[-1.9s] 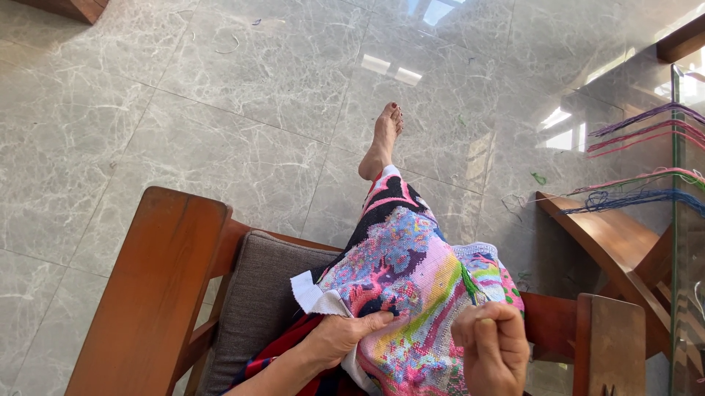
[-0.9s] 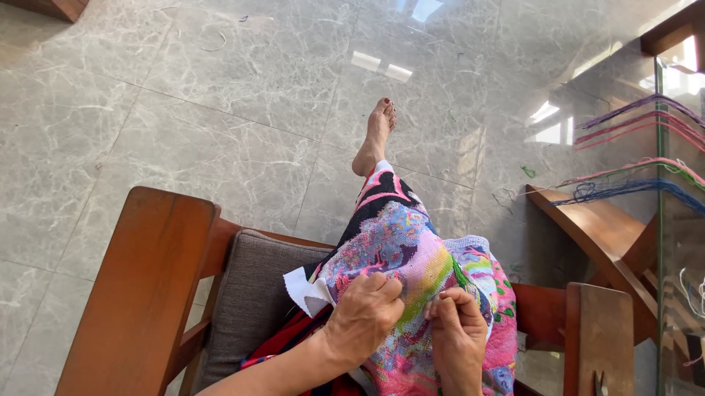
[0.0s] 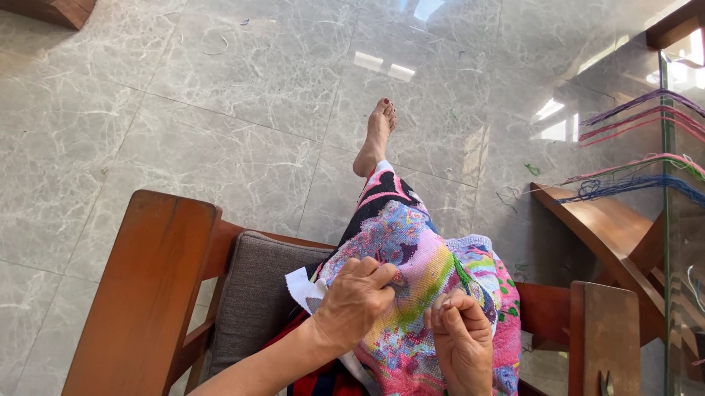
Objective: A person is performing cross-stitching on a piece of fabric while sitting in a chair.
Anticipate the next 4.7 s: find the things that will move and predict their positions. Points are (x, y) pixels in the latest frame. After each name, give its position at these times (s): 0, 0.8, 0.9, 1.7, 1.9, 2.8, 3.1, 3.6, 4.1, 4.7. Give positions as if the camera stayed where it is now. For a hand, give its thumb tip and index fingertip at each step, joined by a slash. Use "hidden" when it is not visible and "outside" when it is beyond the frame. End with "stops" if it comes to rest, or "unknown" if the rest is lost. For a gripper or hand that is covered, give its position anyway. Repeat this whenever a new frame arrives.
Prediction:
sewing needle with thread: (445, 299) (499, 295) (508, 297) (416, 328) (382, 337) (346, 311) (355, 299) (356, 303) (377, 315) (380, 307)
small metal needle threader: hidden hidden hidden hidden hidden outside outside outside (587, 379) (392, 320)
left hand: (390, 290)/(378, 298) (406, 312)/(407, 314) (394, 307)/(396, 307) (360, 313)/(360, 315) (374, 332)/(378, 327) (340, 315)/(346, 310) (344, 313)/(349, 311) (349, 318)/(353, 315) (372, 315)/(372, 320) (385, 312)/(387, 315)
right hand: (449, 308)/(445, 307) (505, 304)/(499, 303) (518, 307)/(510, 306) (424, 336)/(425, 326) (388, 346)/(392, 346) outside outside outside (653, 382)/outside (403, 318)/(404, 321)

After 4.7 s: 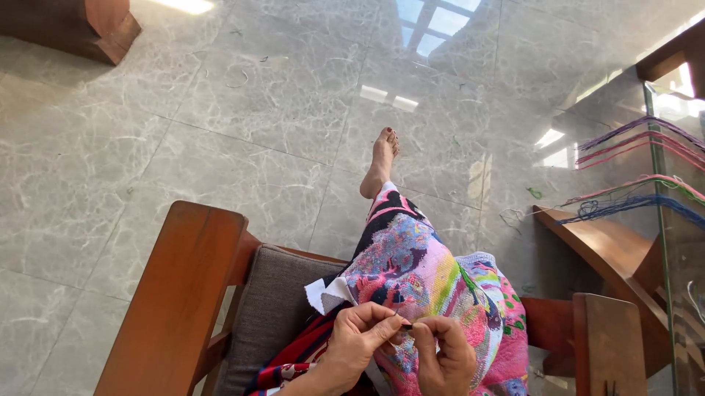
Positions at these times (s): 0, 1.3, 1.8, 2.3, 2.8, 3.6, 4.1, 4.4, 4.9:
sewing needle with thread: (397, 315) (410, 318) (410, 321) (396, 325) (391, 326) (408, 323) (407, 322) (409, 319) (394, 307)
small metal needle threader: (409, 326) (424, 327) (422, 327) (404, 325) (395, 326) (415, 325) (413, 326) (415, 326) hidden
left hand: (401, 319)/(403, 323) (414, 326)/(411, 326) (414, 327)/(411, 326) (399, 337)/(398, 326) (393, 335)/(390, 330) (411, 328)/(411, 333) (409, 327)/(410, 332) (407, 319)/(408, 327) (391, 312)/(390, 317)
right hand: (419, 325)/(419, 328) (433, 335)/(438, 351) (430, 335)/(434, 351) (418, 326)/(426, 338) (405, 327)/(414, 339) (426, 332)/(433, 346) (424, 333)/(428, 347) (423, 335)/(427, 348) (509, 392)/(481, 389)

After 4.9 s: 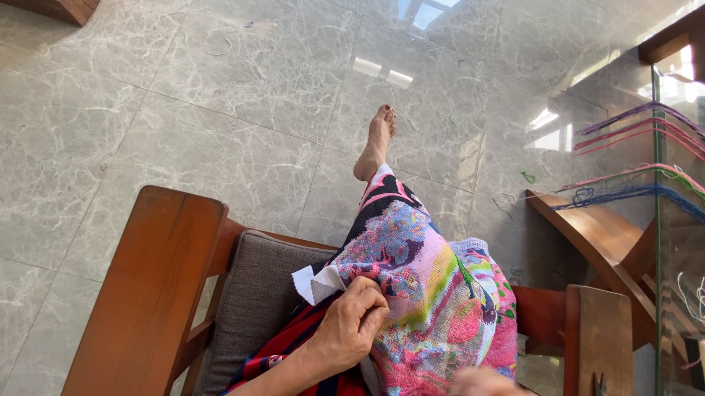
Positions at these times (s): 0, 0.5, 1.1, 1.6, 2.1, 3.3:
sewing needle with thread: (387, 305) (387, 311) (395, 313) (388, 315) (395, 317) (402, 301)
left hand: (384, 309)/(382, 315) (380, 311)/(379, 315) (392, 317)/(383, 323) (382, 315)/(369, 321) (393, 308)/(405, 290) (404, 310)/(396, 301)
right hand: (502, 388)/(474, 385) (604, 369)/(609, 368) (475, 345)/(474, 325) (395, 324)/(393, 316) (395, 319)/(397, 320) (412, 313)/(410, 300)

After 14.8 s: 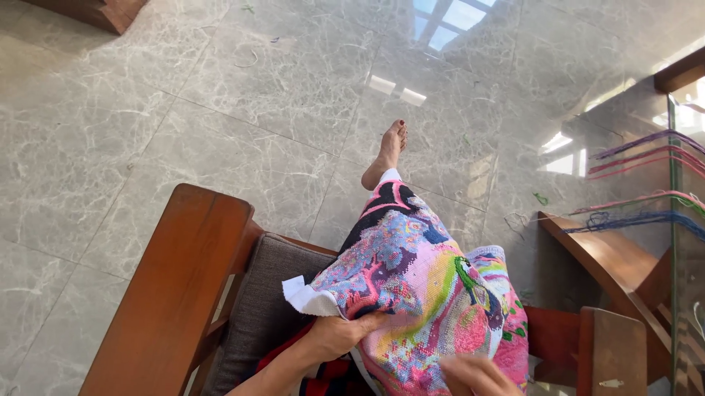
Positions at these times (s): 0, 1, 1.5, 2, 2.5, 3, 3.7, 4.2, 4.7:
colorful cross-stitch fabric: (416, 303) (413, 283) (415, 289) (416, 284) (416, 285) (417, 287) stops
sewing needle with thread: hidden (395, 304) (408, 318) (396, 302) (394, 299) (393, 302) stops
left hand: (392, 312)/(389, 297) (385, 306)/(385, 296) (375, 325)/(385, 312) (391, 305)/(387, 301) (391, 305)/(386, 298) (390, 307)/(388, 293) (387, 299)/(395, 299) (388, 305)/(392, 304) (389, 307)/(394, 306)
right hand: (435, 393)/(438, 353) (412, 305)/(412, 308) (414, 318)/(415, 314) (403, 311)/(403, 295) (401, 308)/(398, 295) (402, 308)/(396, 301) stops

